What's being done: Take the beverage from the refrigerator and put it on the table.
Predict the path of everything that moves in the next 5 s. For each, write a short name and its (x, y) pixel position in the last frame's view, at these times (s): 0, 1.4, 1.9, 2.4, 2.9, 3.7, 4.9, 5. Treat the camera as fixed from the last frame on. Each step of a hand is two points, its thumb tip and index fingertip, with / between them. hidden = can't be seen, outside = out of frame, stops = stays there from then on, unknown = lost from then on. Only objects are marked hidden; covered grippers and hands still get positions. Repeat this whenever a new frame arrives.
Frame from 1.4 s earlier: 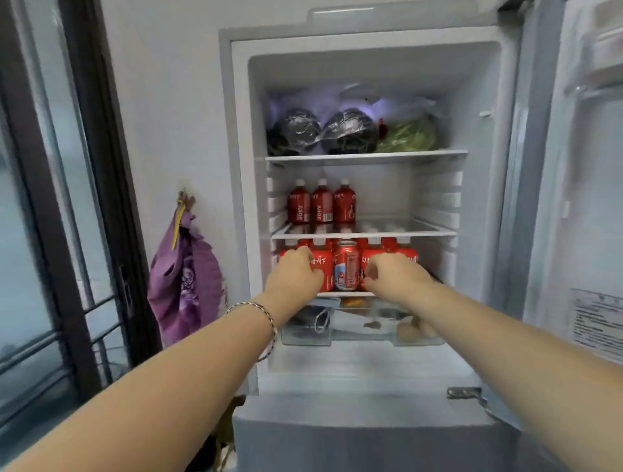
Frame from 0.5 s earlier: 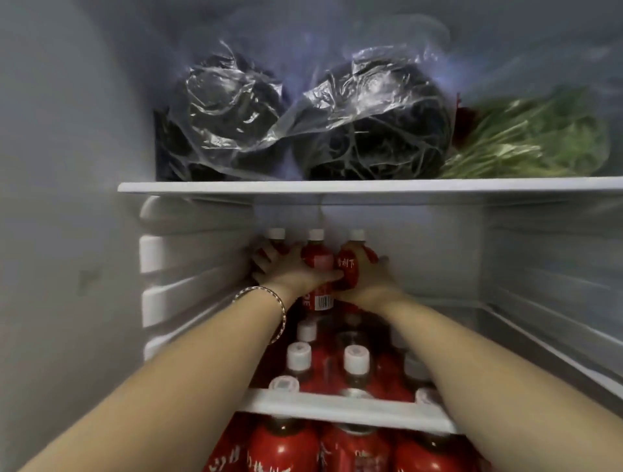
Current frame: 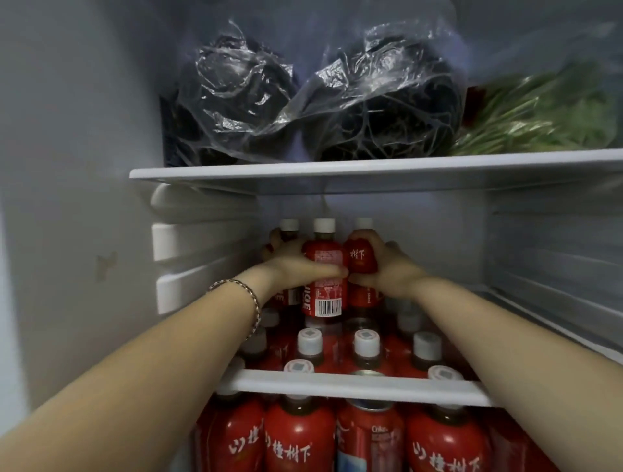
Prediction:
red juice bottle with white cap: (288, 265) (343, 252) (361, 288) hidden hidden hidden hidden hidden
red juice bottle with white cap: (324, 275) (325, 295) (313, 358) hidden hidden hidden hidden hidden
red juice bottle with white cap: (363, 268) (383, 288) (434, 353) hidden hidden hidden hidden hidden
left hand: (349, 272)/(328, 258) (357, 289)/(333, 254) (384, 351)/(332, 278) unknown
right hand: (348, 278)/(349, 235) (351, 298)/(362, 261) (363, 370)/(391, 284) unknown

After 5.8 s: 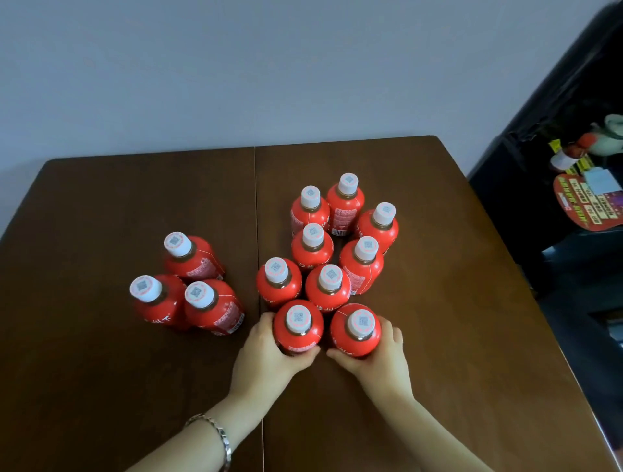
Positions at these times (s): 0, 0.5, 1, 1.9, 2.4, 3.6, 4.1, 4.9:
left hand: (323, 350)/(289, 316) (346, 368)/(339, 383) outside unknown
right hand: (326, 356)/(363, 316) (380, 371)/(376, 351) outside unknown

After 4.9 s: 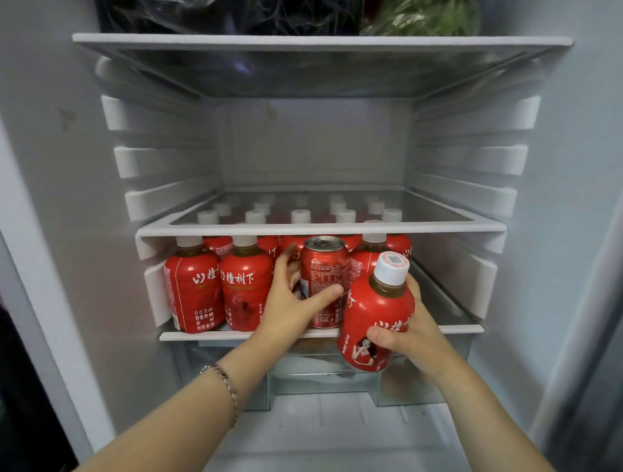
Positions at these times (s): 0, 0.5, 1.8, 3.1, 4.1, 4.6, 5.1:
red Coke can: (324, 282) (336, 284) outside hidden hidden hidden hidden
red juice bottle with white cap: (370, 263) (379, 261) outside hidden hidden hidden hidden
left hand: (348, 291)/(309, 239) (369, 297)/(345, 250) outside/(224, 463) unknown
right hand: (361, 349)/(371, 262) (377, 345)/(372, 273) outside unknown

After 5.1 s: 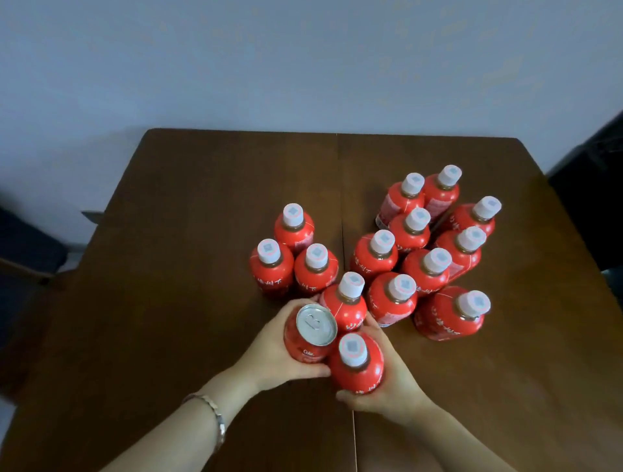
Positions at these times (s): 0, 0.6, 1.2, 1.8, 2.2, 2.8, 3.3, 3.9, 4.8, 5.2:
red Coke can: (311, 334) (284, 337) (284, 329) (295, 338) hidden hidden hidden hidden hidden hidden
red juice bottle with white cap: (356, 362) (342, 353) (346, 306) (335, 298) (335, 298) hidden hidden hidden hidden hidden
red juice bottle with white cap: (345, 303) (321, 302) (299, 284) (294, 290) hidden hidden hidden hidden hidden hidden
left hand: (332, 373)/(320, 310) (303, 371)/(290, 315) (304, 360)/(285, 310) (387, 409)/(364, 404) unknown
right hand: (336, 401)/(346, 321) (309, 377)/(348, 341) (319, 331)/(334, 328) (436, 444)/(434, 413) unknown

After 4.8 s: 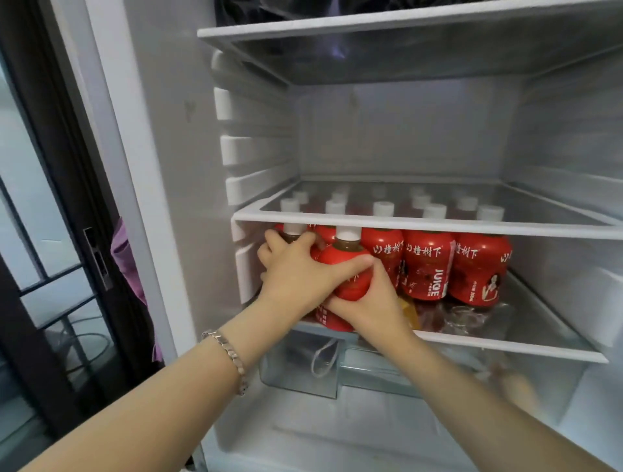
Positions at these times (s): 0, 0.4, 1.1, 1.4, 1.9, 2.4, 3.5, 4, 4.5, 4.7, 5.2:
red juice bottle with white cap: (290, 251) (299, 253) (302, 254) (312, 258) (333, 252) (331, 256) hidden hidden hidden hidden hidden
red juice bottle with white cap: (344, 279) (350, 279) (350, 285) (352, 296) (350, 312) (342, 322) hidden hidden hidden hidden hidden
red juice bottle with white cap: (426, 259) (429, 253) (430, 274) (423, 286) (397, 289) (391, 311) outside hidden hidden hidden hidden
left hand: (370, 260)/(328, 247) (377, 274)/(336, 241) (373, 278)/(336, 245) (374, 310)/(354, 261) (359, 335)/(376, 271) (354, 349)/(371, 278) unknown
right hand: (314, 297)/(345, 254) (380, 285)/(395, 234) (398, 274)/(456, 238) (398, 288)/(422, 263) (372, 301)/(381, 262) (362, 320)/(388, 270) outside unknown

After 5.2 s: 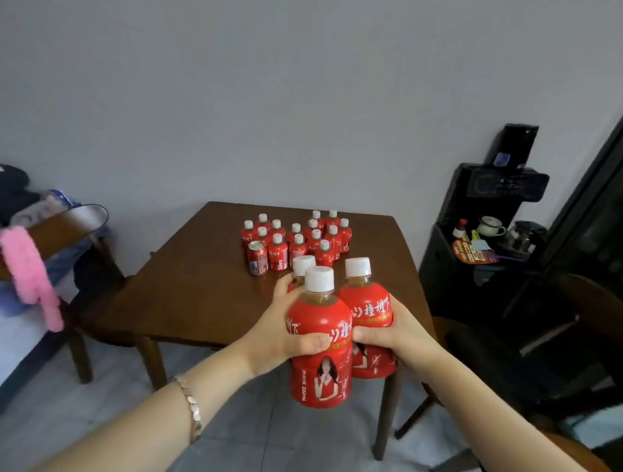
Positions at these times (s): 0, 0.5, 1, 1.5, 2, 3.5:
red juice bottle with white cap: (303, 280) (262, 227) (278, 255) (274, 258) (271, 251) hidden
red juice bottle with white cap: (319, 341) (267, 247) (278, 272) (278, 273) (285, 266) hidden
red juice bottle with white cap: (365, 321) (295, 251) (299, 267) (299, 273) (306, 265) hidden
left hand: (341, 355)/(340, 287) (277, 257)/(278, 223) (281, 283)/(287, 261) (280, 288)/(270, 256) (295, 275)/(276, 264) unknown
right hand: (348, 343)/(345, 292) (280, 260)/(287, 242) (289, 279)/(296, 258) (289, 284)/(308, 282) (301, 275)/(302, 268) unknown

